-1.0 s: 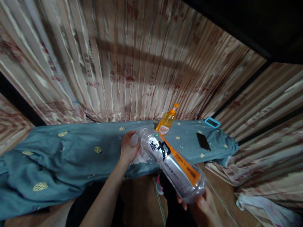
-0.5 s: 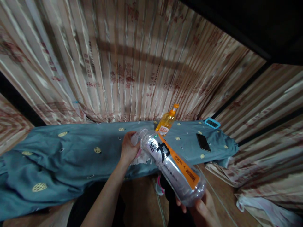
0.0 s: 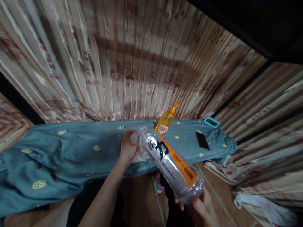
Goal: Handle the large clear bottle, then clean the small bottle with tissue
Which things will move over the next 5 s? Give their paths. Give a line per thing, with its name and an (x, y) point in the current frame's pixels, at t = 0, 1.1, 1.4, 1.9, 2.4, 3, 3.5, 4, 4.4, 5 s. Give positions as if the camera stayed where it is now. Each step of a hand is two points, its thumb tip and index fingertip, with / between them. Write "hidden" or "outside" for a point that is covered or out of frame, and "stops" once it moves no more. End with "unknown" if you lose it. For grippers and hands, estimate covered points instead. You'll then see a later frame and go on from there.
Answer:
left hand: (140, 139)/(136, 132) (140, 140)/(136, 133) (139, 140)/(135, 133) (139, 140)/(135, 133) (140, 139)/(135, 133) (139, 140)/(135, 132) (139, 139)/(135, 132) (131, 139)/(135, 133) (128, 137)/(135, 133) (128, 137)/(135, 133)

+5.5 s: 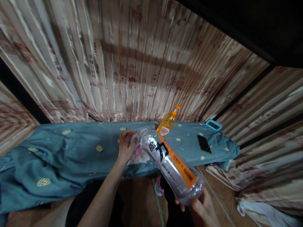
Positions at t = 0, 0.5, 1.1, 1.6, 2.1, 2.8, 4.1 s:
left hand: (134, 137)/(137, 134) (141, 141)/(137, 134) (140, 141)/(136, 134) (140, 141)/(137, 134) (140, 141)/(136, 134) (131, 136)/(136, 133) (128, 136)/(136, 133)

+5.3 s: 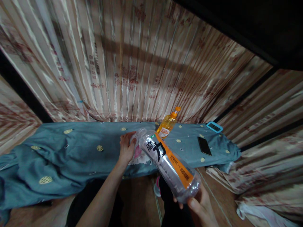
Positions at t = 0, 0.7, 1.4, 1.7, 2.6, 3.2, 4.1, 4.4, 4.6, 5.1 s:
left hand: (133, 138)/(136, 134) (138, 139)/(136, 134) (139, 141)/(137, 134) stops
right hand: (189, 198)/(182, 176) (188, 197)/(181, 176) (187, 198)/(182, 177) (186, 198)/(182, 177) (184, 199)/(183, 171) (185, 199)/(182, 171) (187, 199)/(182, 169) (186, 200)/(182, 169) (186, 199)/(183, 169) (191, 192)/(182, 179)

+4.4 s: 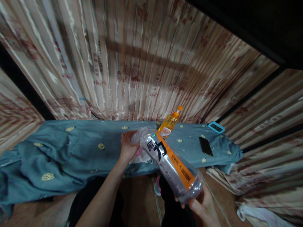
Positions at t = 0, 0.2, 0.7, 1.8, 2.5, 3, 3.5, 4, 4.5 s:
right hand: (189, 200)/(184, 169) (188, 199)/(185, 169) (193, 192)/(184, 178) (200, 199)/(184, 180) (197, 198)/(184, 182) (197, 197)/(185, 181) (197, 198)/(185, 181) (196, 201)/(184, 180) (194, 202)/(184, 182)

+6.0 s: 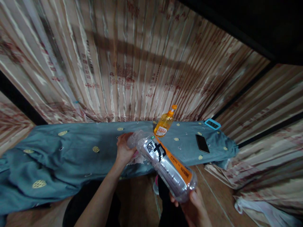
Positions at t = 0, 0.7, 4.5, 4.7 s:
right hand: (191, 191)/(178, 181) (192, 193)/(182, 176) (195, 207)/(182, 180) (195, 206)/(181, 180)

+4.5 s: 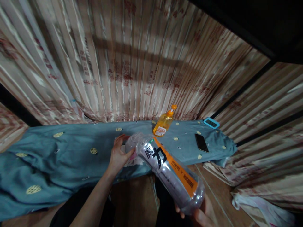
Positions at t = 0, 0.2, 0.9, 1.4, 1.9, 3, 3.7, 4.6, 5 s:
left hand: (133, 147)/(129, 139) (133, 147)/(130, 138) (134, 147)/(130, 138) (134, 147)/(130, 138) (134, 147)/(130, 138) (123, 137)/(128, 137) (129, 139)/(130, 138) (132, 143)/(130, 138) (132, 143)/(130, 138)

